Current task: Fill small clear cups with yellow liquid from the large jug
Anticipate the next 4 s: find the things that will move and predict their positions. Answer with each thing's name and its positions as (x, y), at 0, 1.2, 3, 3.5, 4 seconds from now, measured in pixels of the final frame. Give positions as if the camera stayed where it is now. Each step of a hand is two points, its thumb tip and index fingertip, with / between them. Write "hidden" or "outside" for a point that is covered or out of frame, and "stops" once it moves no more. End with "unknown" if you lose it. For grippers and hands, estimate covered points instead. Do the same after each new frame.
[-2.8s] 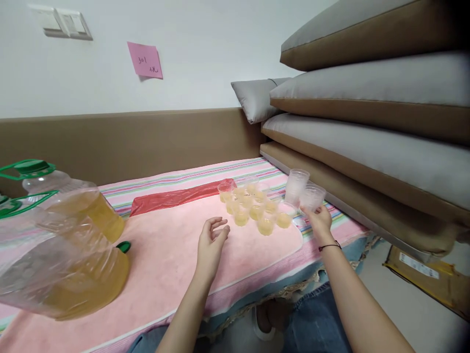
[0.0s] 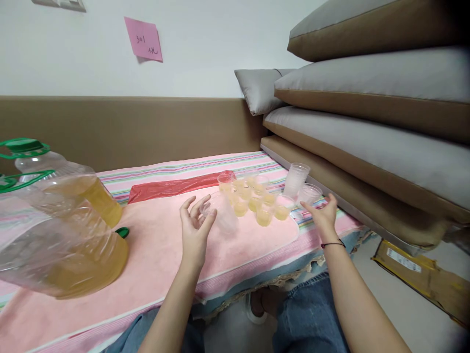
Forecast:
small clear plastic cup: (222, 216) (212, 222) (213, 244) stops
empty clear plastic cup: hidden (335, 193) hidden hidden (314, 247)
left hand: (214, 209)/(197, 199) (220, 216)/(198, 204) (218, 239)/(209, 216) (195, 242)/(187, 223) (50, 278)/outside
right hand: (302, 198)/(328, 193) (325, 194)/(343, 191) unknown

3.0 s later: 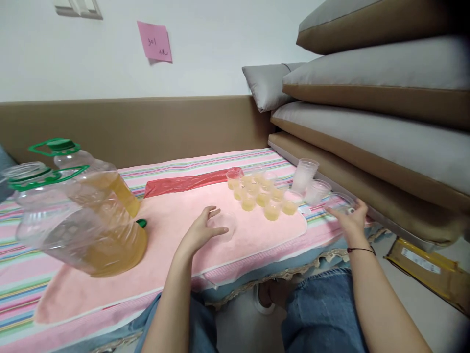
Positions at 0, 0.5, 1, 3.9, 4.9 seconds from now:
large uncapped jug with green handle: (82, 224) (82, 224) (82, 224) (327, 285) (321, 284)
left hand: (228, 229)/(218, 209) (207, 231)/(199, 214) (87, 257)/(31, 260) (314, 307)/(281, 229) (266, 254)/(258, 221)

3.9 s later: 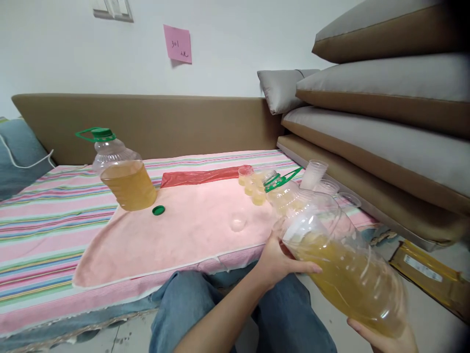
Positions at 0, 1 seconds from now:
left hand: (325, 275)/(294, 216) (283, 233)/(272, 209)
right hand: (344, 304)/(386, 263) (362, 328)/(400, 267)

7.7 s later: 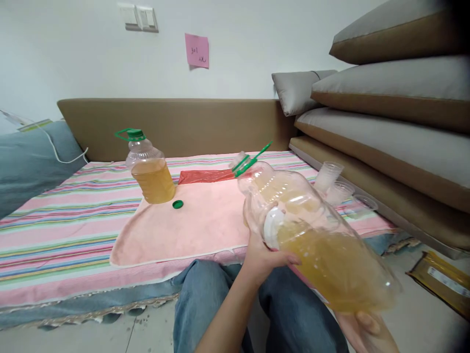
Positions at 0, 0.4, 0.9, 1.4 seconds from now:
large uncapped jug with green handle: (316, 235) (220, 217) (162, 198) (145, 202)
left hand: (304, 266)/(262, 196) (207, 234)/(164, 192) (160, 210)/(119, 173) (135, 215)/(134, 178)

